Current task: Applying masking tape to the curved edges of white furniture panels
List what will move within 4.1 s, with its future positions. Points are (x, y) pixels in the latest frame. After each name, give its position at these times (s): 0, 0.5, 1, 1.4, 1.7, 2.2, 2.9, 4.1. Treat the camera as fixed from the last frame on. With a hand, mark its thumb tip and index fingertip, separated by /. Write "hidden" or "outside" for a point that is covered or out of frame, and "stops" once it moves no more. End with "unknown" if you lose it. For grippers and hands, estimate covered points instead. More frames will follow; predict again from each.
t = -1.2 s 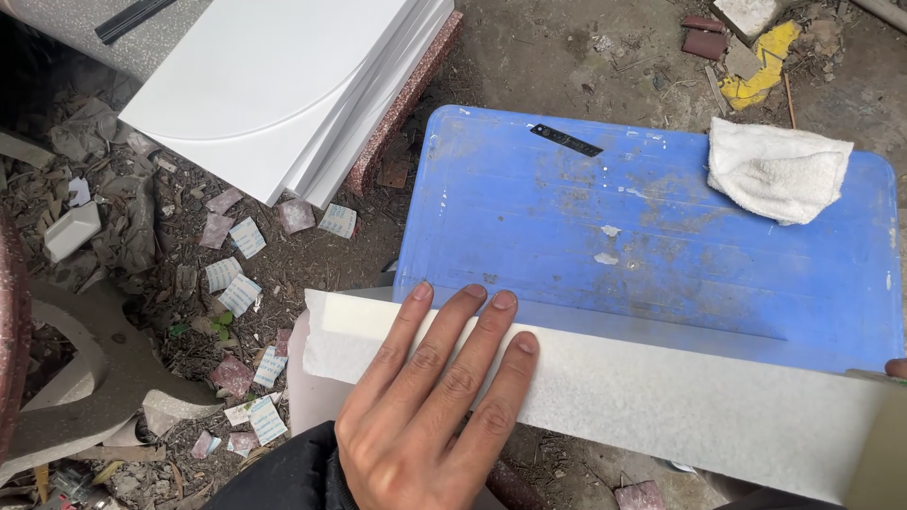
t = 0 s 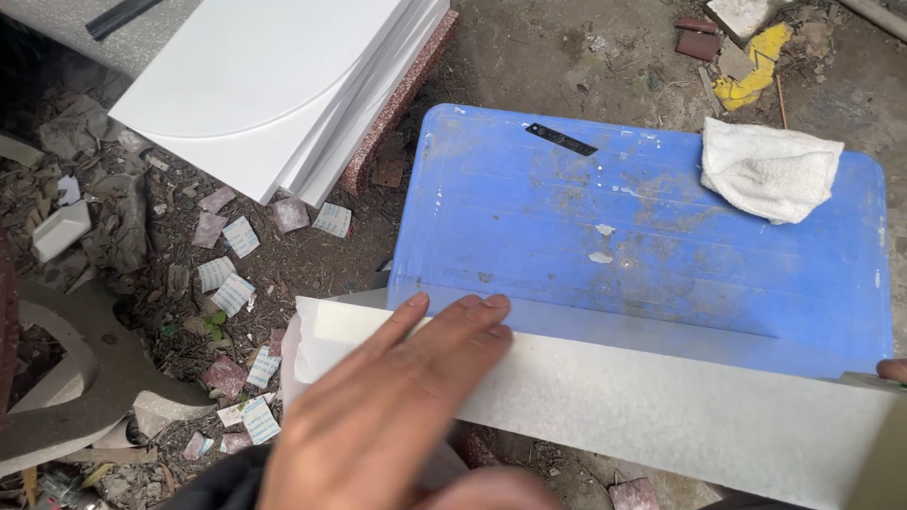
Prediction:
masking tape roll: hidden hidden hidden outside (888, 388) outside outside (860, 490)
white furniture panel: hidden (603, 329) (581, 315) (576, 303) (578, 304) (577, 341) (581, 334) (581, 332)
left hand: (544, 482)/(506, 339) (497, 346)/(530, 309) (490, 306)/(527, 294) (495, 300)/(530, 289) (512, 300)/(531, 293) (509, 341)/(507, 333) (506, 336)/(500, 333) (502, 338)/(495, 336)

